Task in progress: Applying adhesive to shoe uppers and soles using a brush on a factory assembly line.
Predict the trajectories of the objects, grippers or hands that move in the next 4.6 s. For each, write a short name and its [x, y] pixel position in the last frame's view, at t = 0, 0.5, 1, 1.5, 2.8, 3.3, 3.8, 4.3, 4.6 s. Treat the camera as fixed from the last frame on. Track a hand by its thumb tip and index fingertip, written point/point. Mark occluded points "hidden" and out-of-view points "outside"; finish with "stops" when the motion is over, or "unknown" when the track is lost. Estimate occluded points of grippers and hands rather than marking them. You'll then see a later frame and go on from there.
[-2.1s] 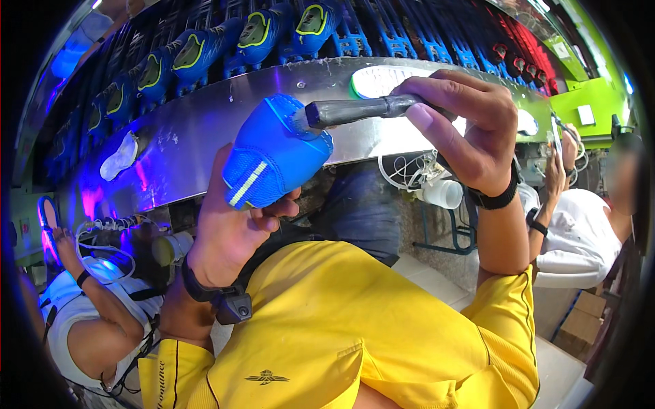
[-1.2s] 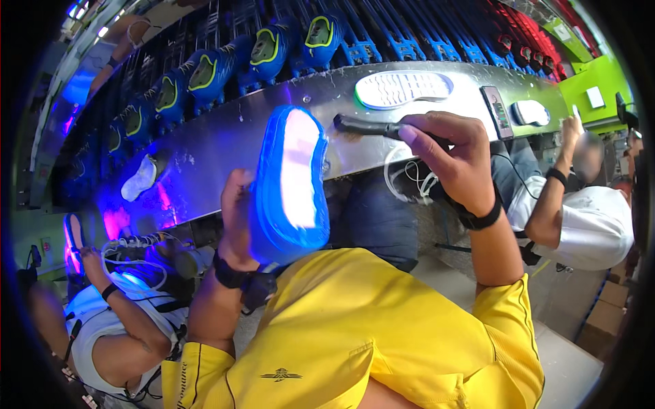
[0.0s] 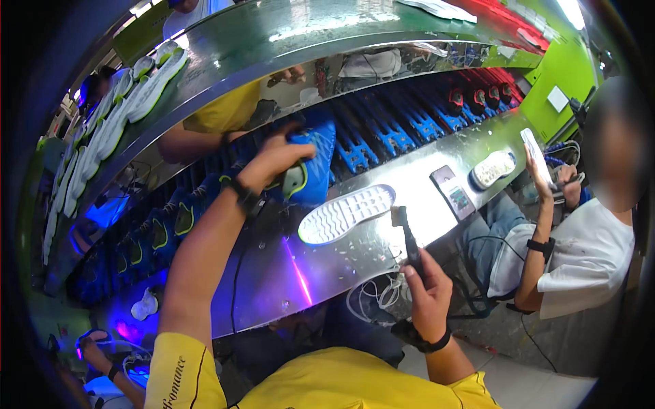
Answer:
black-handled glue brush: [408, 240] [422, 234] [414, 250] [371, 269] [279, 301] [263, 299] [262, 312] [260, 310] [258, 308]
blue shoe upper with lime collar: [310, 164] [328, 164] stops
blue shoe upper with lime collar: hidden hidden [261, 185] [234, 275] [203, 342] [202, 356] stops
left hand: [311, 154]/[302, 128] [301, 127]/[294, 122] [266, 179]/[262, 153] [236, 285]/[231, 251] [235, 334]/[201, 313] [246, 351]/[213, 340] stops
right hand: [406, 270]/[412, 248] [418, 268]/[420, 249] [412, 286]/[414, 265] [377, 302]/[377, 281] [290, 313]/[292, 302] [270, 306]/[276, 305] [271, 318]/[274, 325] [267, 317]/[269, 316] [266, 314]/[270, 311]

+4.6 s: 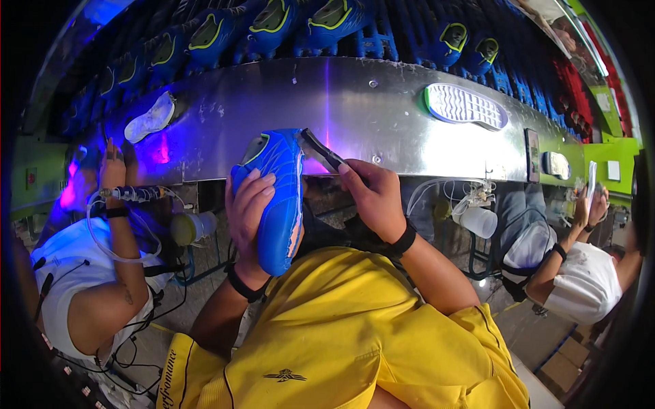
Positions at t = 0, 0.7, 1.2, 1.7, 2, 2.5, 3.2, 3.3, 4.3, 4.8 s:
black-handled glue brush: [330, 156] [329, 188] [333, 195] [348, 206] [373, 192] [378, 139] [335, 125] [333, 131] [322, 181] [339, 135]
blue shoe upper with lime collar: [276, 198] [276, 197] [277, 194] [288, 179] [307, 164] [316, 125] [276, 92] [273, 92] [273, 161] [259, 115]
left hand: [295, 212]/[269, 189] [292, 206]/[264, 184] [296, 202]/[270, 171] [310, 191]/[295, 148] [317, 169]/[298, 122] [307, 152]/[299, 88] [287, 133]/[275, 85] [281, 134]/[270, 89] [287, 171]/[268, 124] [267, 146]/[235, 92]
right hand: [342, 168]/[341, 167] [342, 199]/[337, 199] [350, 211]/[343, 204] [370, 226]/[364, 212] [395, 218]/[392, 200] [416, 160]/[415, 136] [348, 140]/[347, 124] [347, 146]/[345, 131] [347, 204]/[343, 188] [358, 157]/[345, 156]

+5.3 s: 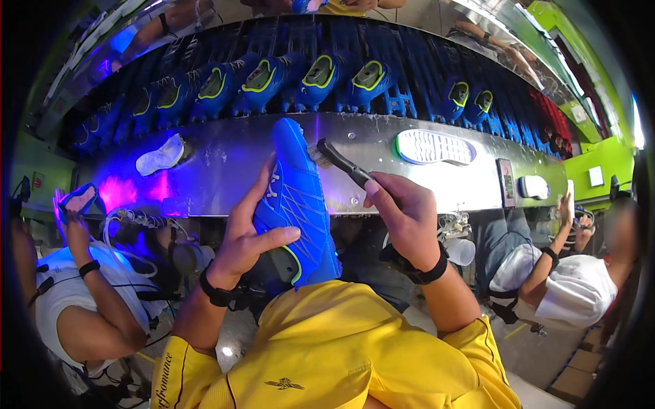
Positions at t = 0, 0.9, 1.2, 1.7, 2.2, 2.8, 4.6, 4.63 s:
black-handled glue brush: [351, 170] [367, 212] [367, 226] [390, 215] [404, 165] [403, 168] [468, 198] [469, 196]
blue shoe upper with lime collar: [297, 208] [307, 210] [302, 199] [309, 189] [327, 179] [325, 184] [453, 99] [453, 99]
blue shoe upper with lime collar: [318, 80] [318, 80] [318, 80] [318, 80] [318, 80] [318, 80] [347, 88] [346, 88]
left hand: [297, 231]/[277, 155] [290, 219]/[289, 155] [283, 202]/[284, 149] [280, 163]/[294, 154] [278, 162]/[316, 181] [300, 192]/[335, 214] [361, 82]/[359, 65] [362, 81]/[360, 63]
right hand: [367, 187]/[365, 181] [384, 228]/[382, 215] [389, 242]/[386, 229] [420, 230]/[420, 216] [439, 182]/[439, 159] [427, 182]/[425, 163] [472, 211]/[464, 210] [474, 211]/[465, 209]

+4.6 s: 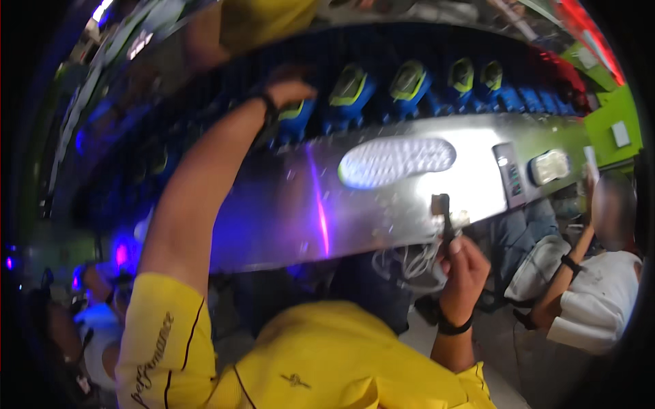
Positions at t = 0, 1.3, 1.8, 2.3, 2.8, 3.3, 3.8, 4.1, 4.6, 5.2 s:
black-handled glue brush: [446, 225] [357, 260] [301, 243] [278, 234] [273, 243] [269, 261] [265, 284] [266, 290] [278, 294] [246, 237]
blue shoe upper with lime collar: [294, 112] [204, 302] [178, 252] [193, 292] [196, 294] [203, 293] [202, 295] [200, 298] [204, 287] [189, 244]
left hand: [315, 96]/[312, 74] [208, 293]/[218, 248] [228, 263]/[194, 219] [240, 287]/[212, 270] [246, 291]/[214, 275] [242, 285]/[213, 275] [241, 284]/[215, 269] [243, 284]/[216, 266] [248, 270]/[216, 242] [226, 246]/[207, 213]
right hand: [451, 245]/[443, 241] [368, 287]/[363, 274] [308, 264]/[317, 253] [287, 247]/[294, 245] [280, 253]/[284, 250] [278, 272]/[279, 276] [278, 299]/[278, 290] [280, 307]/[279, 298] [292, 312]/[288, 298] [263, 250]/[258, 235]

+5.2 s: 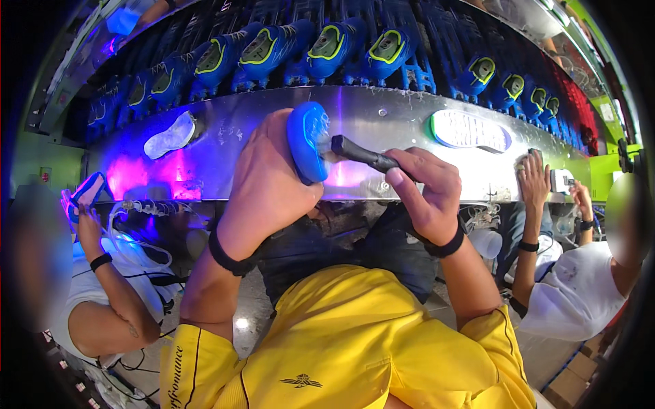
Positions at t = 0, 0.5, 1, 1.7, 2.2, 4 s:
black-handled glue brush: [366, 156] [349, 158] [372, 166] [398, 183] [411, 230] [422, 172]
blue shoe upper with lime collar: [308, 141] [292, 118] [293, 150] [338, 203] [325, 186] [344, 210]
left hand: [312, 167]/[304, 121] [300, 159]/[293, 114] [297, 174]/[262, 104] [329, 221]/[316, 137] [302, 176]/[300, 121] [350, 212]/[361, 231]
right hand: [389, 174]/[384, 156] [362, 174]/[361, 160] [382, 185]/[382, 175] [419, 203]/[420, 189] [438, 243]/[434, 229] [444, 184]/[436, 180]

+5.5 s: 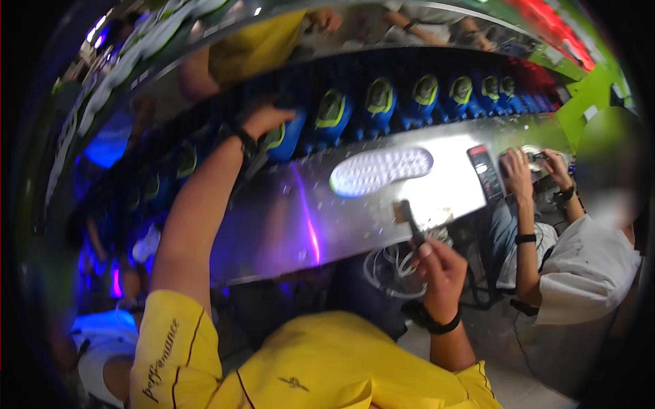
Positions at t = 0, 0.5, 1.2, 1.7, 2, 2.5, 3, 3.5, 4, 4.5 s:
black-handled glue brush: [413, 227] [389, 240] [344, 248] [289, 243] [277, 241] [269, 251] [267, 266] [265, 279] [262, 288] [283, 278]
blue shoe upper with lime collar: [281, 135] [241, 211] [249, 263] [227, 257] [232, 282] [235, 286] [235, 285] [234, 284] [234, 278] [253, 258]
left hand: [289, 116]/[279, 95] [232, 228]/[235, 195] [224, 276]/[230, 244] [238, 269]/[205, 238] [243, 293]/[210, 272] [246, 296]/[214, 280] [246, 293]/[213, 278] [245, 290]/[212, 273] [247, 288]/[212, 262] [246, 263]/[225, 236]
right hand: [421, 248]/[414, 240] [397, 262]/[389, 253] [354, 267]/[350, 259] [300, 255]/[304, 258] [284, 252]/[291, 254] [277, 258]/[281, 259] [277, 276]/[279, 277] [274, 291]/[276, 285] [275, 301]/[274, 293] [298, 295]/[295, 281]

